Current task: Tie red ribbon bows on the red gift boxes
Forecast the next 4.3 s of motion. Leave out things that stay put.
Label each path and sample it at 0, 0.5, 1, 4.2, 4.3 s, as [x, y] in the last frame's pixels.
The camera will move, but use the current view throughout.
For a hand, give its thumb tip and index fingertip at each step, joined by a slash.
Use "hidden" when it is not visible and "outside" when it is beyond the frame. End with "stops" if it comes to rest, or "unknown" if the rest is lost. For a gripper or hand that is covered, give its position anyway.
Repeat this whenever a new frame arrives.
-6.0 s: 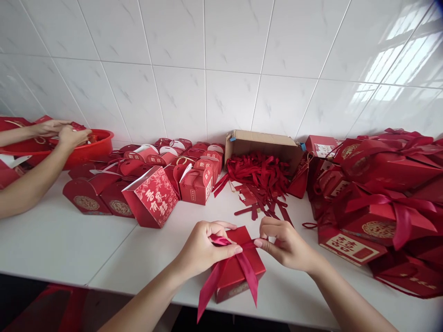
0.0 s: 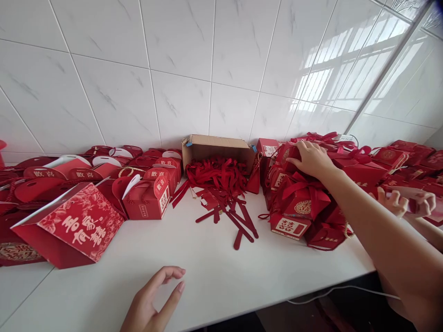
red floral gift box: [75, 226] [75, 226] [125, 247] [149, 262] [157, 252]
left hand: [181, 281]/[180, 276] [66, 267]/outside [108, 238]/[56, 218] [127, 257]/[122, 253] [140, 243]/[136, 239]

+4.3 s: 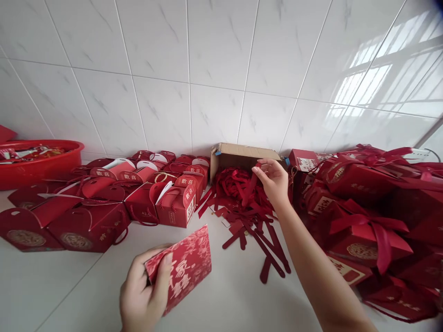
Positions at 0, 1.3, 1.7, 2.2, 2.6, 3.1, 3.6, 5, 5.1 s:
red floral gift box: [182, 267] [183, 275] [183, 275] [183, 275] [186, 270] [214, 290] [214, 298] [213, 308] [214, 308]
dark red handle strap: [259, 168] outside outside outside outside [210, 310] [211, 307] [209, 312] [209, 312]
right hand: [254, 168]/[258, 164] outside outside outside outside [220, 309]/[219, 309] [220, 294]/[216, 294] [225, 289]/[237, 278] [225, 289]/[237, 278]

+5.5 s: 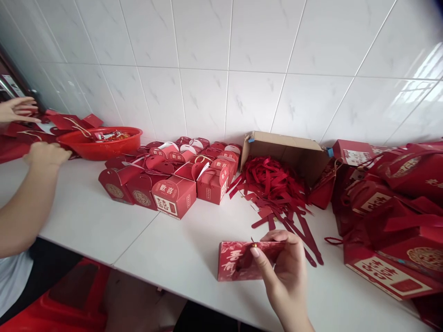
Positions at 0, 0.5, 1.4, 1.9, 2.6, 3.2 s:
red floral gift box: [247, 261] [249, 259] [251, 261] [252, 266] [256, 267] [258, 266]
dark red handle strap: [245, 260] [249, 258] [199, 290] [241, 289] [234, 297] [244, 315]
right hand: [259, 247]/[271, 241] [263, 247]/[278, 241] [267, 277]/[285, 274] [266, 291]/[286, 294] [263, 291]/[283, 299] [268, 291]/[290, 297]

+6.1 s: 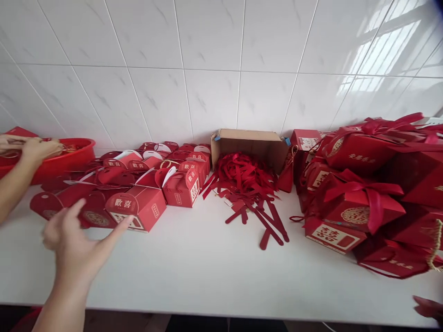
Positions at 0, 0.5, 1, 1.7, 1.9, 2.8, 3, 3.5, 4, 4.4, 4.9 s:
red gift box with rounded flaps: [136, 207] [146, 223] [200, 232] [216, 233] [215, 232] [215, 233] [214, 237] stops
long red satin ribbon: hidden hidden hidden [254, 167] [286, 170] [306, 236] [312, 254] [280, 272] [279, 281] [279, 280] [274, 279]

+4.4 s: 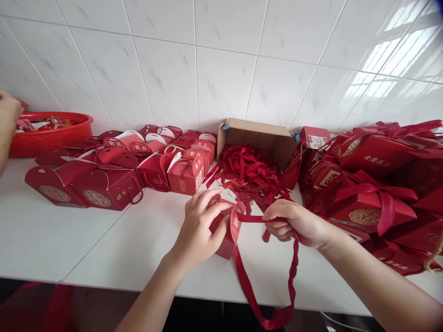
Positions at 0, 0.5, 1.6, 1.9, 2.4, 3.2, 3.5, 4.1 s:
red gift box with rounded flaps: [223, 228] [224, 228] [221, 229] [220, 234] [221, 235] [225, 237] [228, 233] [228, 233]
long red satin ribbon: [292, 272] [285, 271] [289, 257] [245, 245] [246, 244] [242, 237] [208, 214] [227, 216]
left hand: [223, 216]/[232, 209] [224, 212]/[230, 211] [202, 217]/[198, 208] [202, 223]/[198, 214] [202, 228]/[198, 218] [208, 227]/[203, 210] [159, 221]/[150, 216] [207, 210]/[205, 221]
right hand: [264, 219]/[288, 219] [255, 212]/[276, 213] [270, 185]/[270, 202] [223, 214]/[234, 227] [221, 213]/[230, 223] [213, 210]/[224, 222] [255, 207]/[248, 198] [256, 233]/[258, 233]

